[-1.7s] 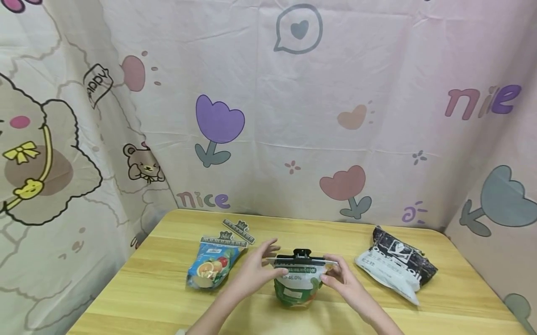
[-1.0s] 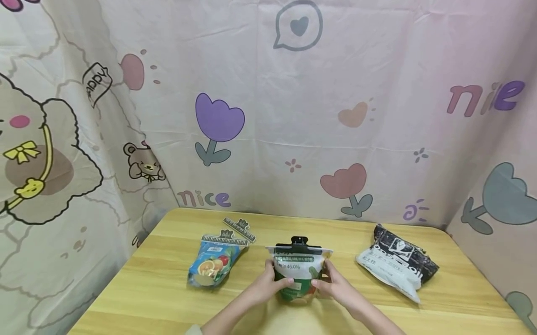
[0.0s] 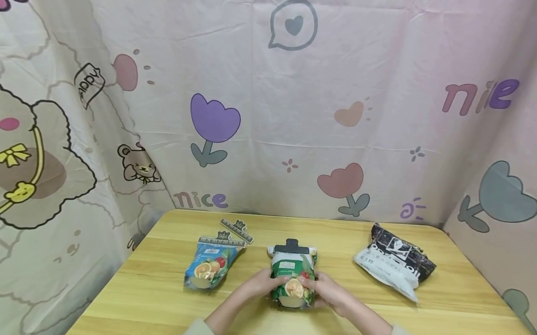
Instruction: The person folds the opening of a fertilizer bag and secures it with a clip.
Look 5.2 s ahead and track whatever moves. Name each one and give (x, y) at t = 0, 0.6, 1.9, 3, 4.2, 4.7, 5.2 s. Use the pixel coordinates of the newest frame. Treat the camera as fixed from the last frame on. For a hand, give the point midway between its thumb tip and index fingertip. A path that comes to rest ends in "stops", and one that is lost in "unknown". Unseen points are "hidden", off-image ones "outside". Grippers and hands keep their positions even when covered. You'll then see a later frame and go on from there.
black and white fertilizer bag: (394, 262) (394, 262) hidden (395, 258) (397, 267) (396, 273) (395, 274)

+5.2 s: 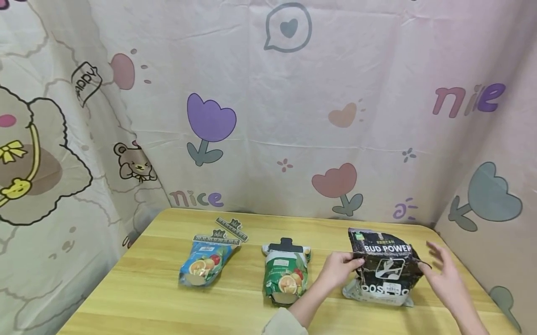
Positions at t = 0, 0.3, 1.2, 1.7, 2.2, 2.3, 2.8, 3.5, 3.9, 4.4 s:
black and white fertilizer bag: (384, 271) (383, 272) (387, 285) (384, 284) stops
left hand: (361, 265) (361, 264) (382, 276) (377, 273) (373, 270) (368, 269) (358, 268) (374, 276) (374, 269) (368, 267)
right hand: (419, 251) (394, 260) (386, 276) (383, 275) (382, 275) (384, 274) (399, 273) (393, 273) (394, 268) (403, 265)

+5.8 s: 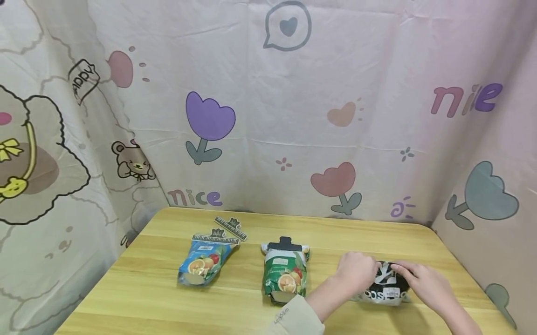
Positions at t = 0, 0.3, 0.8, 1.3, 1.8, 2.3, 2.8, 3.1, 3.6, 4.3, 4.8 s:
left hand: (374, 272) (375, 269) (366, 271) (363, 275) (370, 276) (367, 279) (366, 277) (365, 277) (364, 276) (368, 272) (372, 272)
right hand: (389, 268) (392, 269) (401, 271) (389, 278) (388, 278) (389, 276) (378, 274) (381, 275) (379, 273) (379, 269) (383, 267)

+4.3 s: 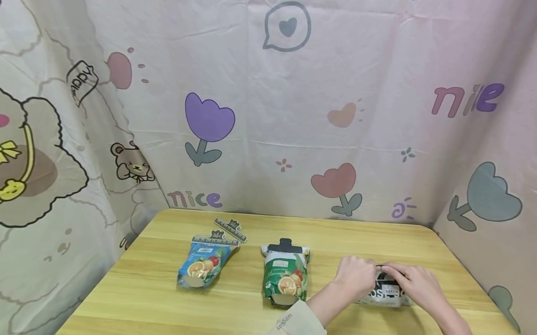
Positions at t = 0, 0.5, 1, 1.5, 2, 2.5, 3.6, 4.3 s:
right hand: (380, 271) (384, 270) (390, 269) (396, 268) (399, 269) (392, 269) stops

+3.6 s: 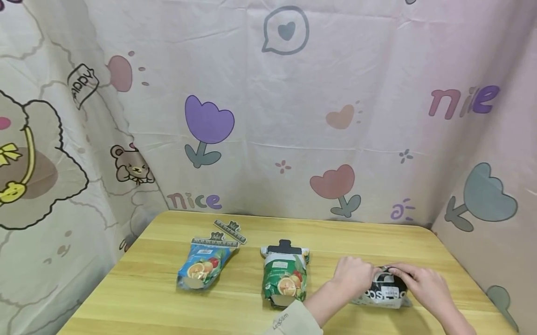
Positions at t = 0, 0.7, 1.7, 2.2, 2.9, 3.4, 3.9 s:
left hand: (373, 277) (370, 277) (369, 278) (368, 279) (369, 278) (366, 278) (326, 234)

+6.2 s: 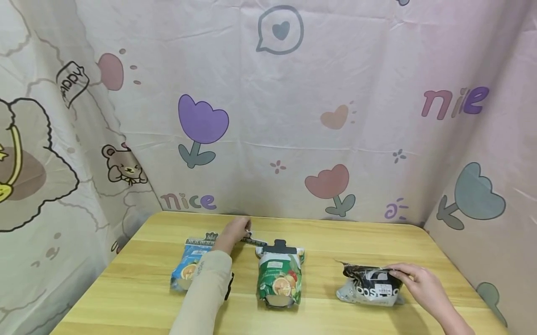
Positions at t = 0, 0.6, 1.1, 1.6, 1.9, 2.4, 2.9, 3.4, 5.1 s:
white piano-key pattern clip: (247, 238) (268, 215) (319, 212) (367, 232) (379, 236) (384, 241) (393, 256) (392, 267) (378, 262)
left hand: (243, 234) (258, 215) (307, 212) (354, 232) (366, 236) (371, 241) (378, 258) (387, 270) (355, 279)
right hand: (386, 274) (388, 273) (391, 273) (393, 274) (394, 272) (395, 273) (398, 272) (409, 271) (406, 271)

